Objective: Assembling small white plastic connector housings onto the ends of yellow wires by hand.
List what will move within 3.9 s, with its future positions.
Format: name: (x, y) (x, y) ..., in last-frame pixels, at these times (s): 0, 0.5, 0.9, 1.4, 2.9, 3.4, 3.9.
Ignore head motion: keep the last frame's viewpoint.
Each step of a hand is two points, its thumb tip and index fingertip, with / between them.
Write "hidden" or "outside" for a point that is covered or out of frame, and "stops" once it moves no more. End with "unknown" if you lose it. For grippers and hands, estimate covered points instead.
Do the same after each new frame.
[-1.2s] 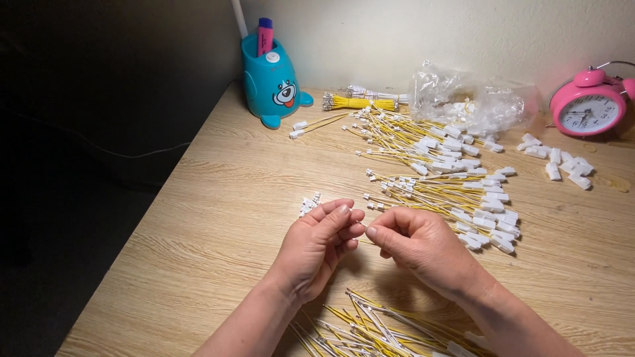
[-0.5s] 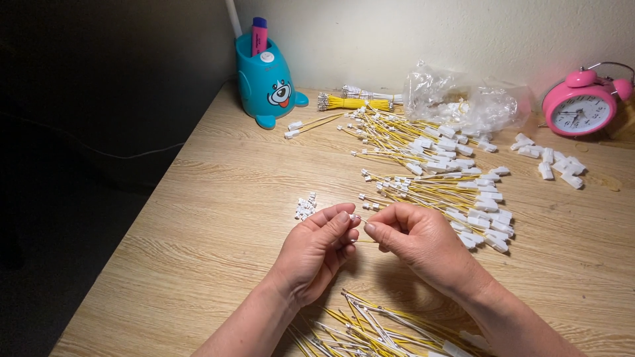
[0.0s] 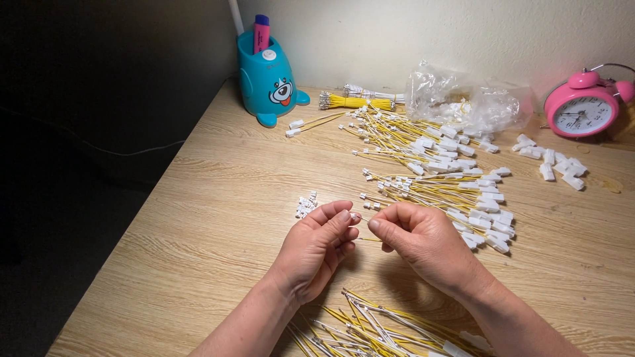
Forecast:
small white connector housing: (353, 215) (355, 215) (354, 214) (354, 216) (360, 218) (361, 219) (366, 221)
left hand: (349, 215)/(348, 206) (351, 215)/(351, 206) (349, 214)/(349, 204) (350, 217)/(349, 204) (356, 219)/(358, 221) (357, 219)/(359, 224) (361, 223)/(364, 230)

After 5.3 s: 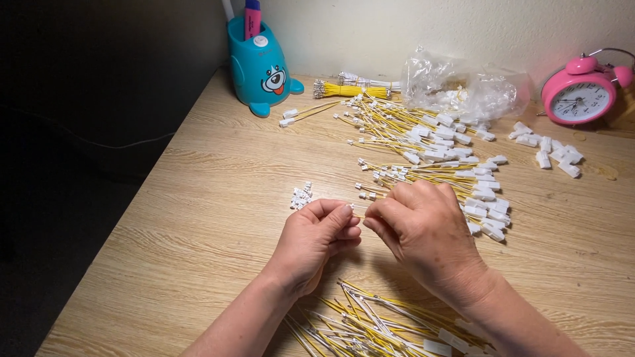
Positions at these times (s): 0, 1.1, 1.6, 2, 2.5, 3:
left hand: (350, 209)/(349, 212) (350, 213)/(353, 219) stops

